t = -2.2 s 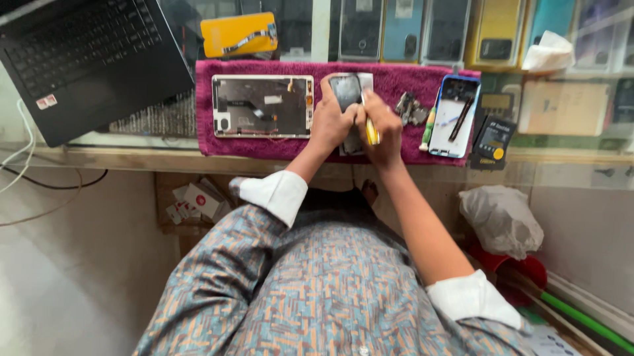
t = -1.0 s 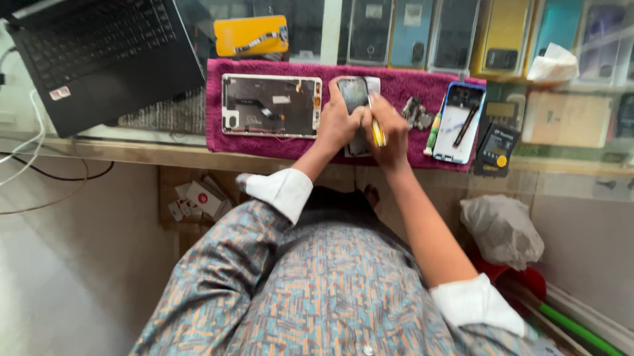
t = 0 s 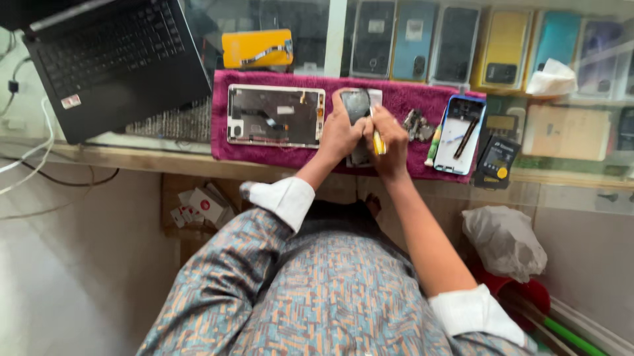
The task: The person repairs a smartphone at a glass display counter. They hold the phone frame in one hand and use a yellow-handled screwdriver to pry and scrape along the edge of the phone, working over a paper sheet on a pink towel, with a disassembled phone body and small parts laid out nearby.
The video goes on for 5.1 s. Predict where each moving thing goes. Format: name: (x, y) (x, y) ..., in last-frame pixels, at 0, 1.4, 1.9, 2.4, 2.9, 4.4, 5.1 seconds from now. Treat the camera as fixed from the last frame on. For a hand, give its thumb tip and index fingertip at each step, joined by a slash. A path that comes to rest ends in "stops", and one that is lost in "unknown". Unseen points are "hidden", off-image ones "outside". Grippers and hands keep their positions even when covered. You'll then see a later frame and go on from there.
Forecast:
black and silver phone frame: (358, 127) (358, 128) (357, 127) (358, 125) (359, 125) (373, 151) (365, 145)
yellow-handled screwdriver: (376, 135) (378, 145) (378, 154) (377, 140) (440, 136) (416, 147) (409, 154)
left hand: (366, 116)/(346, 88) (366, 116)/(347, 86) (365, 117)/(345, 87) (366, 115)/(347, 85) (367, 116)/(348, 85) (375, 138)/(369, 100) (366, 134)/(357, 97)
right hand: (368, 115)/(370, 106) (370, 125)/(372, 119) (370, 134)/(372, 131) (368, 120)/(370, 113) (435, 111)/(416, 108) (394, 143)/(391, 135) (390, 145)/(393, 149)

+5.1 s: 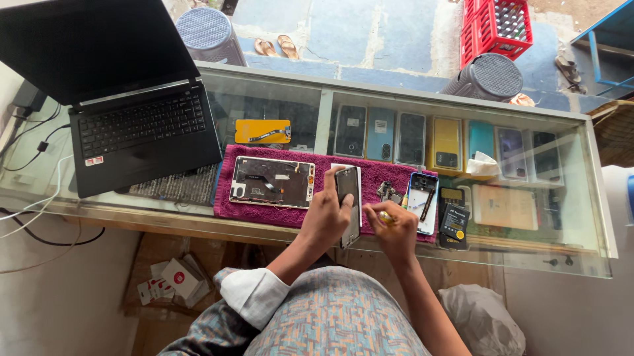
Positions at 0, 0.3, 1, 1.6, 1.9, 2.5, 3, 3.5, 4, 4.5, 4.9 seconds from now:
black and silver phone frame: (348, 206) (343, 206) (346, 228) (345, 230) (345, 236) (348, 252) (351, 253) (349, 252) (350, 251) (349, 251) (346, 241)
yellow-handled screwdriver: (383, 217) (388, 251) (377, 237) (399, 247) (387, 233) (373, 217) (378, 219) (373, 216) (369, 214) (382, 222) (396, 242)
left hand: (349, 196)/(341, 168) (343, 193)/(334, 166) (347, 209)/(343, 190) (342, 210)/(340, 188) (340, 215)/(341, 197) (349, 228)/(350, 208) (352, 230)/(353, 210) (350, 228)/(350, 206) (352, 229)/(354, 209) (350, 230)/(352, 210) (342, 218)/(345, 200)
right hand: (368, 208)/(370, 213) (375, 245)/(373, 238) (363, 226)/(364, 232) (389, 241)/(387, 239) (369, 232)/(364, 227) (358, 211)/(357, 225) (362, 215)/(357, 220) (358, 212)/(356, 214) (360, 208)/(360, 213) (368, 218)/(367, 222) (374, 234)/(370, 239)

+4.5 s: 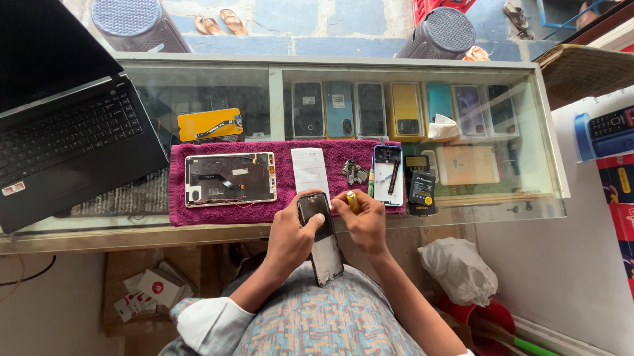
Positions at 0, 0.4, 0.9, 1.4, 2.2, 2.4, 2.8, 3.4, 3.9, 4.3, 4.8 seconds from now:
black and silver phone frame: (321, 238) (316, 229) (309, 230) (310, 231) (307, 233) (310, 234) (299, 229) (285, 218) (318, 210) (299, 210) (304, 205)
yellow-handled screwdriver: (352, 201) (367, 219) (335, 236) (356, 224) (344, 229) (341, 222) (339, 218) (323, 213) (342, 202) (323, 202) (332, 200)
left hand: (319, 216)/(319, 195) (309, 206)/(310, 187) (303, 208)/(300, 184) (300, 210)/(305, 188) (298, 213)/(300, 192) (300, 214)/(300, 191) (291, 209)/(290, 183) (277, 199)/(276, 175) (308, 191)/(304, 171) (292, 191)/(290, 169) (297, 187)/(294, 167)
right hand: (338, 200)/(337, 204) (345, 215)/(342, 220) (326, 227)/(331, 229) (340, 226)/(337, 228) (327, 230)/(325, 234) (324, 224)/(325, 231) (320, 227)/(319, 226) (307, 215)/(307, 220) (328, 203)/(331, 207) (311, 202)/(313, 208) (321, 206)/(321, 208)

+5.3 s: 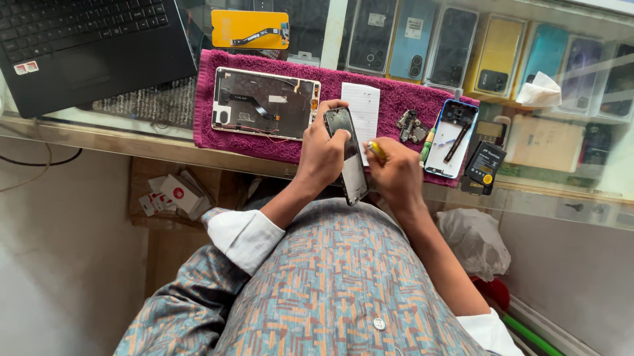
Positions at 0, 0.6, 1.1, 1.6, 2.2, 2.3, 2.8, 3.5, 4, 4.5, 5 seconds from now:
black and silver phone frame: (347, 155) (343, 161) (338, 162) (345, 134) (350, 134) (349, 135) (353, 141) (352, 145) (348, 129) stops
yellow-handled screwdriver: (375, 150) (391, 174) (373, 168) (384, 165) (384, 156) (384, 156) (383, 154) (389, 167) (424, 204) (382, 189) (377, 192)
left hand: (342, 131)/(344, 106) (338, 137)/(340, 114) (333, 141)/(335, 116) (347, 121)/(345, 115) (352, 123)/(350, 127) (352, 123)/(350, 127) (355, 128)/(353, 130) (353, 134)/(351, 136) (348, 120)/(346, 121) (346, 124)/(331, 99) (347, 125)/(333, 95)
right hand: (365, 146)/(368, 147) (371, 177)/(368, 175) (357, 166)/(356, 173) (367, 165)/(364, 166) (371, 150)/(367, 164) (371, 151)/(367, 161) (369, 152)/(366, 160) (375, 166)/(381, 170) (423, 185)/(401, 190) (374, 180)/(379, 175) (368, 182)/(375, 179)

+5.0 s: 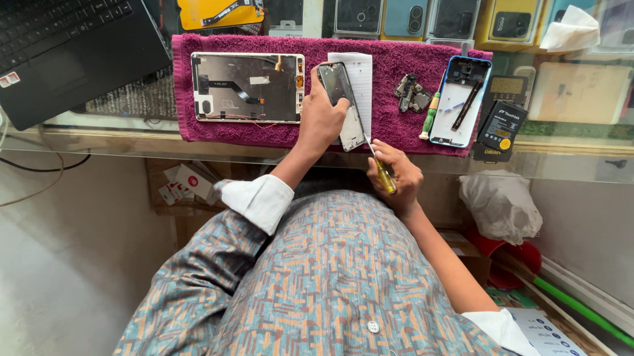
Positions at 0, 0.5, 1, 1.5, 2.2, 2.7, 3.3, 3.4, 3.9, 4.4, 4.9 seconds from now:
yellow-handled screwdriver: (380, 168) (379, 171) (380, 168) (377, 162) (377, 163) (374, 156) (376, 163) (372, 155) (376, 160) (378, 167) (382, 169)

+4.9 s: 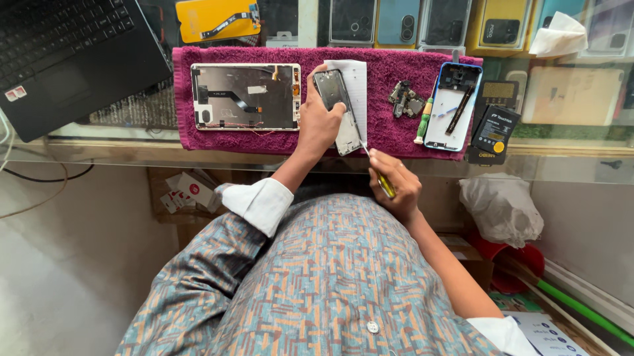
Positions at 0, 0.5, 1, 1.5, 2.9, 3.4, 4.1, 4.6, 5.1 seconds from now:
yellow-handled screwdriver: (379, 173) (376, 174) (375, 171) (373, 172) (368, 159) (368, 157) (361, 137) (366, 138) (359, 123)
right hand: (371, 166)/(372, 156) (368, 167)/(371, 161) (367, 165)/(369, 159) (366, 161)/(369, 157) (363, 154)/(365, 146) (361, 148)/(365, 141) (356, 134)/(360, 126) (358, 129)/(362, 120) (352, 119)/(357, 110)

